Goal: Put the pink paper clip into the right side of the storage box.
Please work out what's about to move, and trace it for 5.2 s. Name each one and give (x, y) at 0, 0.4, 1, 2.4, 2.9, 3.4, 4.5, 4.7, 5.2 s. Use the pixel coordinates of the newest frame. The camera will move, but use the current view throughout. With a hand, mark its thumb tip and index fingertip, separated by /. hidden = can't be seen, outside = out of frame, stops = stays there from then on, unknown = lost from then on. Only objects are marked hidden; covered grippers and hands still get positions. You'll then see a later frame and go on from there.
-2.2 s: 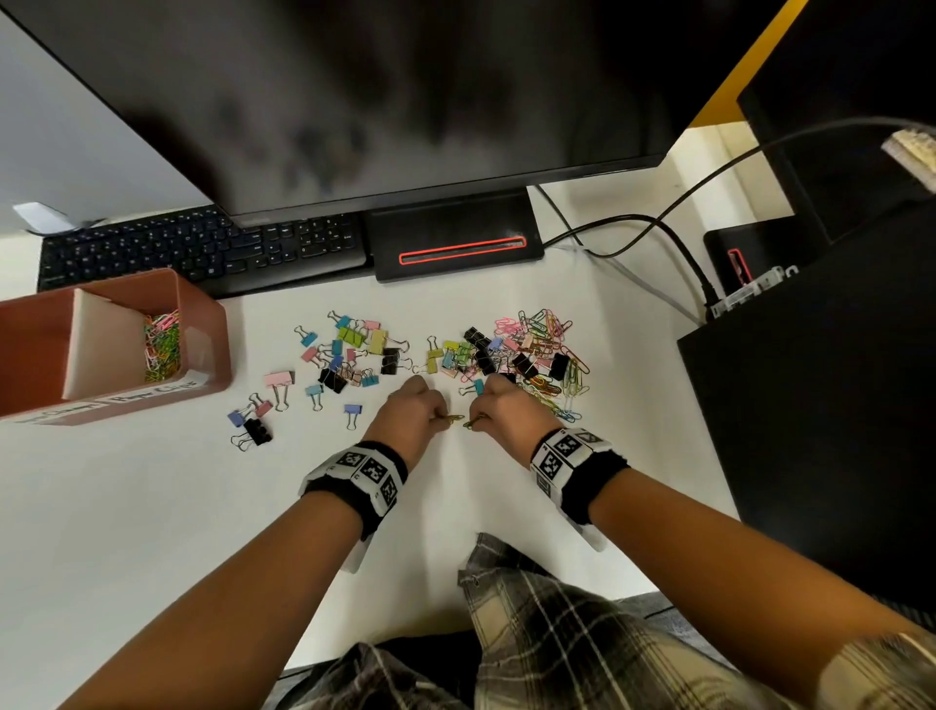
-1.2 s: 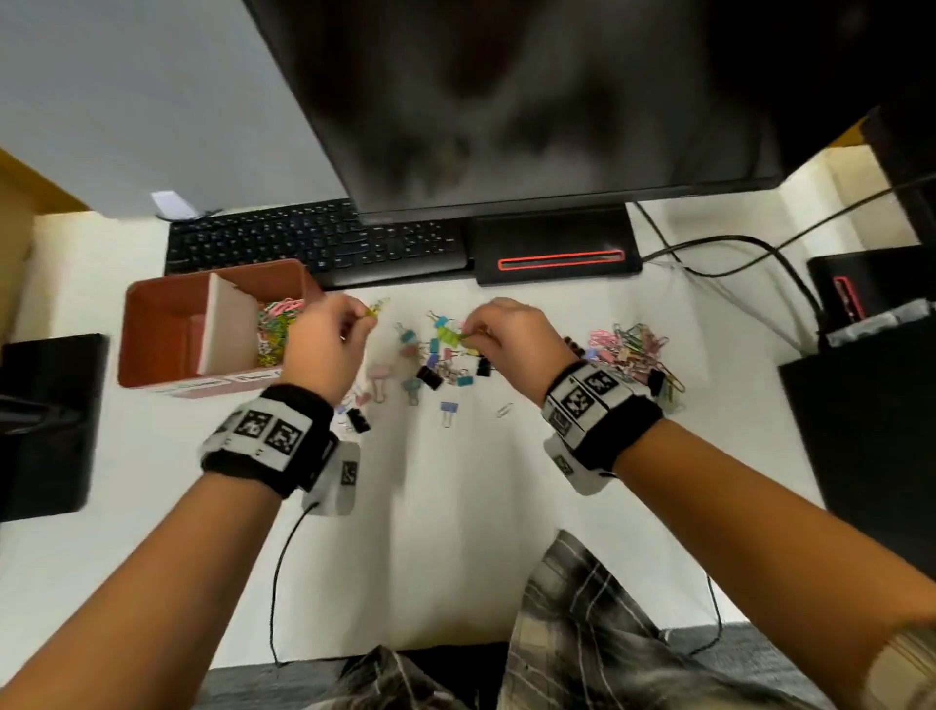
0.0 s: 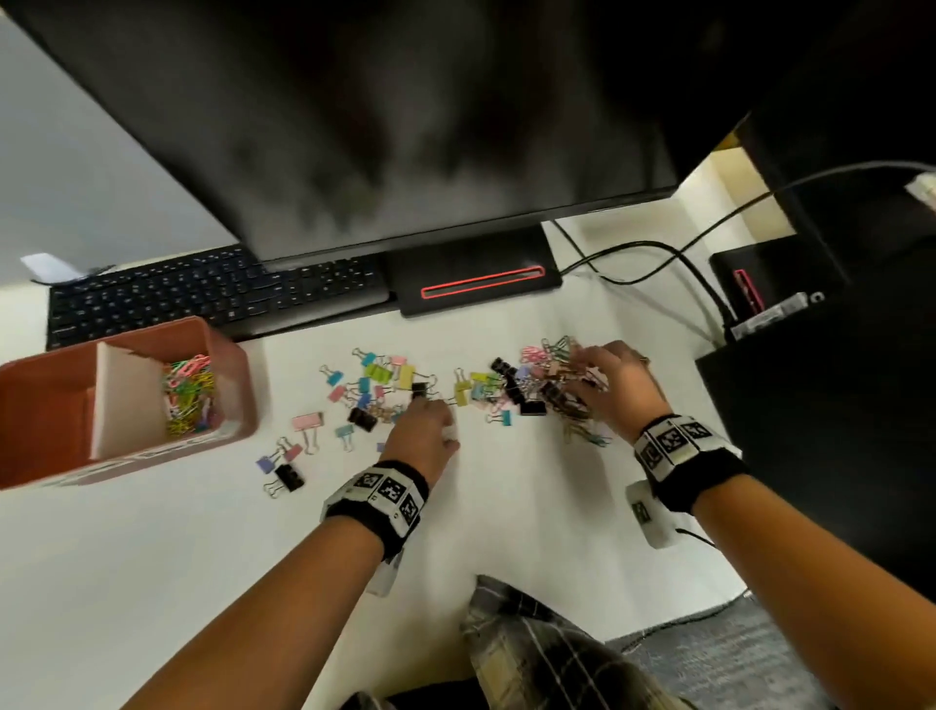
pink paper clip: (532, 354) (532, 354) (532, 354) (529, 368) (523, 368) (395, 311) hidden hidden hidden
dark striped paper clips: hidden hidden hidden (557, 363) (550, 370) (486, 335) hidden hidden hidden
left hand: (455, 439)/(449, 424) (434, 439)/(425, 425) (423, 444)/(428, 448) (510, 358)/(514, 357) (507, 359)/(510, 359) (397, 318)/(402, 314) (347, 376)/(349, 365) (388, 351)/(378, 330) (380, 333)/(382, 334)
right hand: (569, 388)/(571, 364) (533, 410)/(527, 373) (541, 380)/(533, 354) (564, 390)/(551, 348) (558, 367)/(552, 364) (494, 339)/(487, 335) (508, 356)/(506, 339) (557, 369)/(552, 351) (527, 369)/(523, 364)

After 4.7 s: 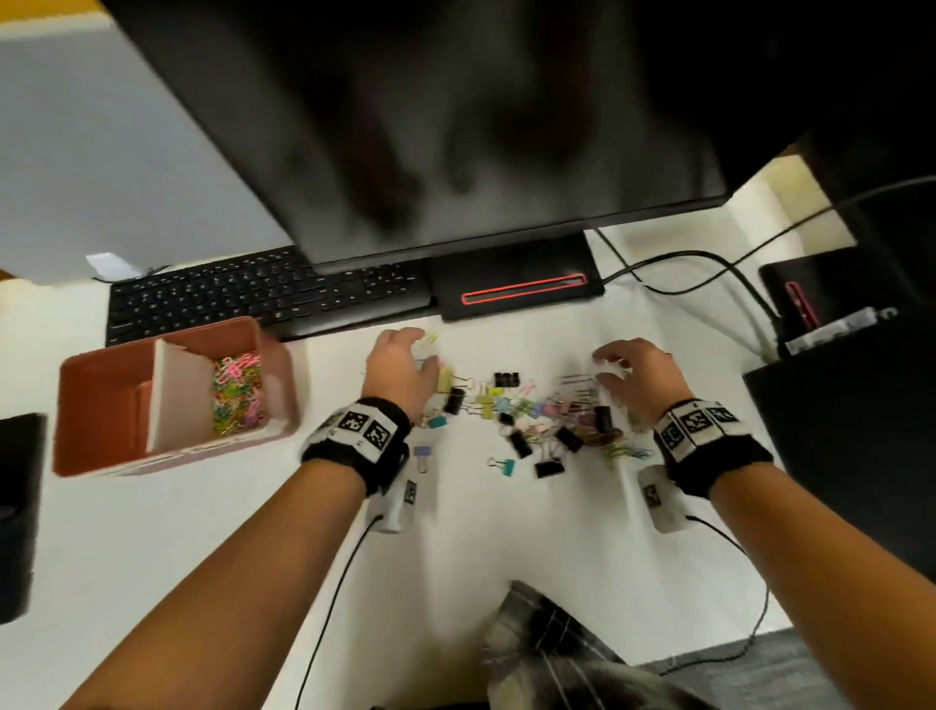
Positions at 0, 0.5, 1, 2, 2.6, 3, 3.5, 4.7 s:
yellow paper clip: (430, 340) (433, 341) (504, 362) hidden hidden hidden hidden hidden
pink paper clip: hidden (531, 385) (531, 385) (531, 385) (531, 388) (528, 405) (523, 427) hidden
bunch of pink paper clips: hidden hidden hidden hidden (626, 378) (598, 380) (605, 384) (590, 386)
left hand: (431, 355)/(422, 334) (421, 337)/(423, 339) (505, 360)/(510, 361) (521, 396)/(525, 400) (512, 381)/(519, 384) (542, 408)/(556, 398) (492, 431)/(498, 410) (546, 417)/(540, 414)
right hand: (600, 378)/(595, 360) (568, 378)/(564, 372) (549, 412)/(549, 412) (569, 368)/(568, 368) (613, 390)/(616, 386) (599, 384)/(595, 382) (598, 388)/(598, 386) (584, 400)/(586, 385)

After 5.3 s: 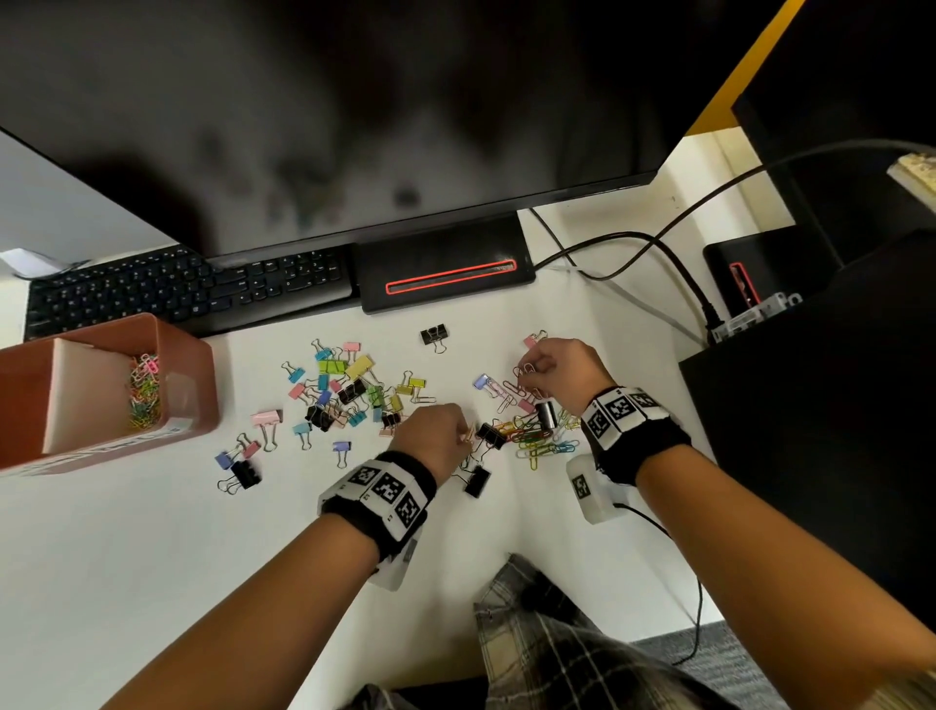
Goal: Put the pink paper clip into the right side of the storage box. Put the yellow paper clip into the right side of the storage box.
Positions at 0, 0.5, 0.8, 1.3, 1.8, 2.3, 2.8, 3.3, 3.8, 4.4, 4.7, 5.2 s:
yellow paper clip: hidden hidden hidden (410, 387) (38, 368) hidden hidden hidden hidden hidden hidden hidden
pink paper clip: hidden (469, 429) (469, 431) (416, 399) (45, 361) hidden hidden hidden hidden hidden hidden hidden
bunch of pink paper clips: (525, 367) (520, 352) (516, 350) (481, 351) (64, 334) hidden hidden hidden hidden hidden hidden hidden
green and white paper clips: hidden hidden hidden (438, 446) (440, 443) (442, 441) (444, 439) (500, 387) (509, 380) (498, 393) (517, 387) (546, 460)
left hand: (469, 435)/(463, 425) (453, 424)/(458, 421) (450, 429)/(458, 423) (412, 401)/(412, 399) (64, 380)/(53, 377) (253, 414)/(265, 405) (430, 428)/(425, 427) (422, 414)/(427, 418) (418, 389)/(429, 396) (457, 450)/(472, 422) (470, 461)/(490, 449) (483, 455)/(500, 434)
right hand: (522, 381)/(521, 368) (518, 359)/(522, 349) (517, 360)/(518, 351) (474, 357)/(483, 352) (65, 350)/(63, 340) (368, 411)/(371, 398) (450, 433)/(455, 433) (498, 391)/(500, 385) (517, 389)/(509, 370) (508, 395)/(503, 391) (522, 389)/(519, 385) (548, 472)/(545, 461)

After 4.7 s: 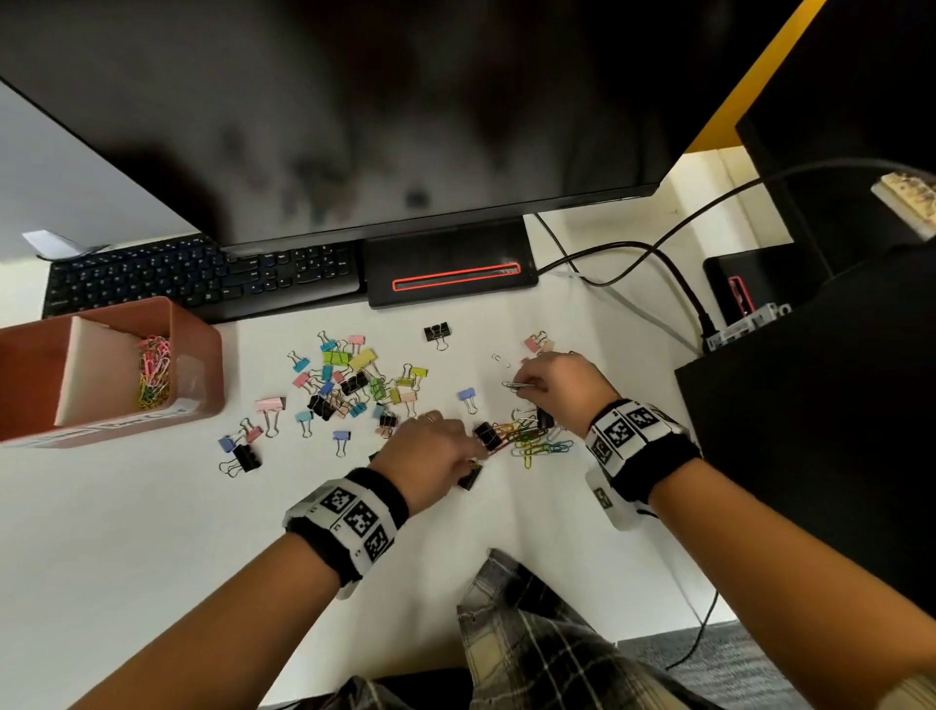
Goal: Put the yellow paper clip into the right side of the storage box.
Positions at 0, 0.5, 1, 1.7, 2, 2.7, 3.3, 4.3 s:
green and white paper clips: (515, 385) (539, 458) (530, 447) (529, 427) (520, 400) (172, 353) hidden hidden
large yellow paper clip: hidden hidden (507, 418) (500, 418) (487, 403) (122, 343) hidden hidden
left hand: (466, 455)/(485, 445) (479, 450)/(496, 431) (485, 442)/(501, 404) (467, 419)/(478, 416) (444, 417)/(463, 407) (117, 369)/(111, 375) (198, 381)/(214, 361) (490, 443)/(489, 443)
right hand: (519, 388)/(517, 384) (541, 470)/(539, 460) (531, 463)/(531, 457) (536, 435)/(531, 432) (537, 419)/(531, 412) (206, 363)/(199, 360) (295, 415)/(299, 403) (558, 472)/(556, 466)

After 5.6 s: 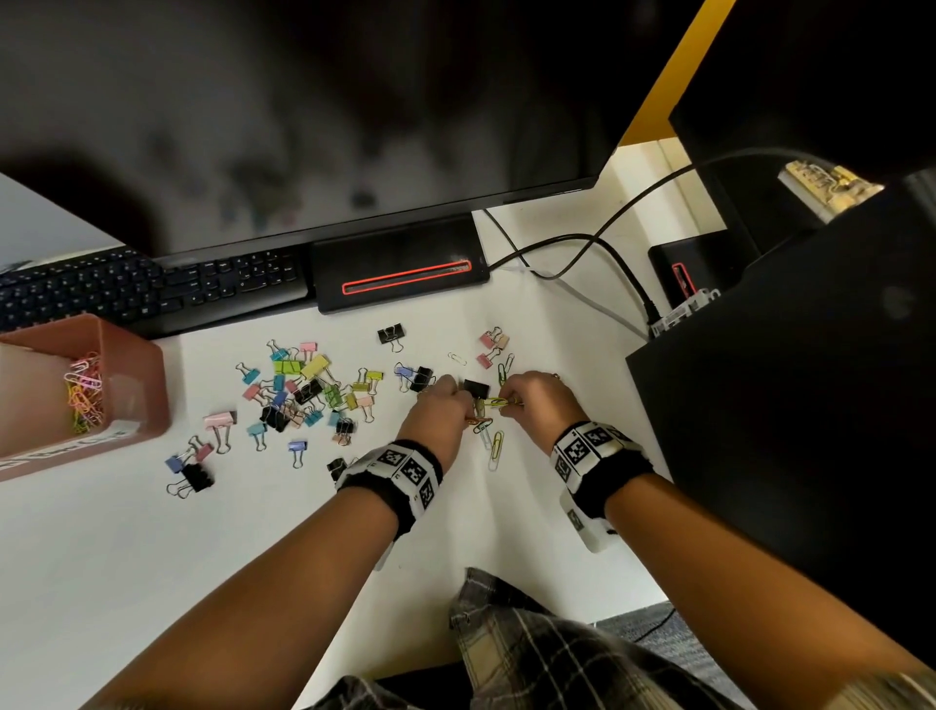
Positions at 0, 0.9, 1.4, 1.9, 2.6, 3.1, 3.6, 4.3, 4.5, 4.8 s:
yellow and pink paper clips: (474, 419) (123, 380) (3, 368) hidden hidden hidden hidden hidden hidden hidden
yellow paper clip: (497, 401) (281, 369) (17, 367) hidden hidden hidden hidden hidden hidden hidden
red paper clip: hidden hidden (394, 452) (452, 444) (517, 434) (512, 412) (501, 412) (501, 396) (509, 380) (497, 368)
left hand: (461, 414)/(467, 408) (128, 391)/(119, 382) outside/(7, 356) (359, 427)/(359, 405) (472, 432)/(471, 416) (447, 422)/(458, 417) (460, 422)/(486, 396) (449, 411)/(458, 408) stops
right hand: (503, 409)/(502, 396) (298, 374)/(299, 370) (0, 389)/(27, 353) (491, 460)/(493, 437) (524, 464)/(528, 463) (519, 423)/(517, 406) (511, 411)/(506, 395) (514, 400)/(512, 395) (522, 385)/(522, 382) (504, 375)/(502, 373)

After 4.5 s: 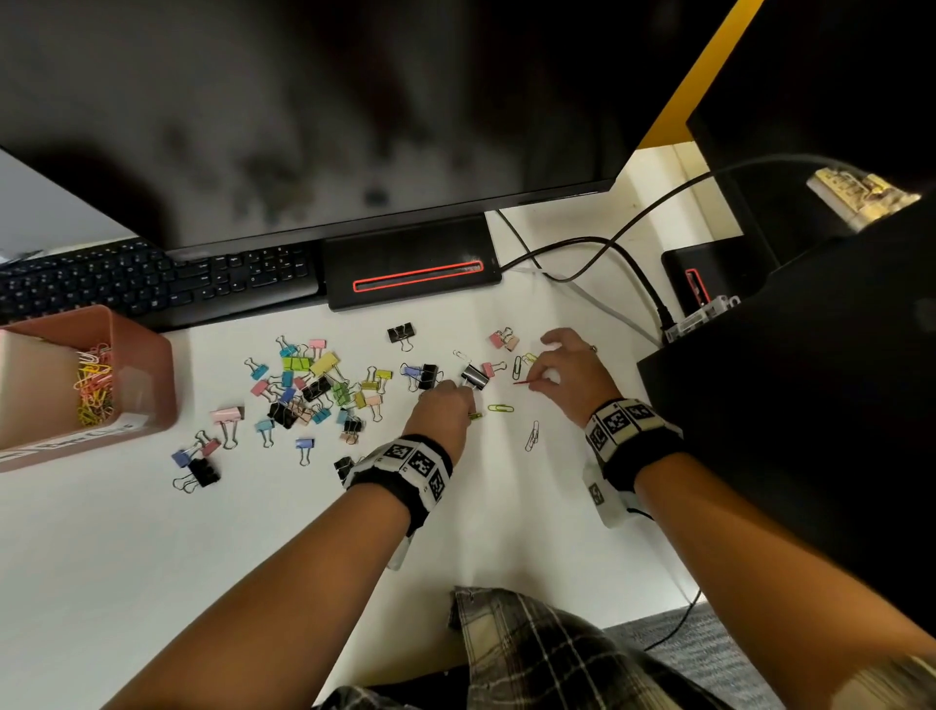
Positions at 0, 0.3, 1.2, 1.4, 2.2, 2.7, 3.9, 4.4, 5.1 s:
yellow-green paper clips: (475, 416) (475, 417) (458, 359) (454, 345) (464, 357) (465, 356) (500, 403) (489, 394) (400, 388)
red paper clip: (522, 382) (510, 370) (509, 384) (494, 373) (512, 382) (543, 396) (533, 434) (525, 405) (465, 389)
left hand: (455, 413)/(467, 410) (456, 415)/(467, 409) (456, 404)/(465, 404) (437, 346)/(452, 329) (441, 357)/(454, 346) (442, 356)/(455, 346) (487, 398)/(490, 394) (457, 406)/(471, 398) (390, 391)/(401, 385)
right hand: (533, 388)/(532, 384) (514, 377)/(512, 375) (524, 387)/(509, 377) (511, 375)/(499, 376) (521, 391)/(514, 381) (543, 406)/(549, 400) (539, 436)/(535, 437) (527, 407)/(525, 399) (486, 392)/(481, 392)

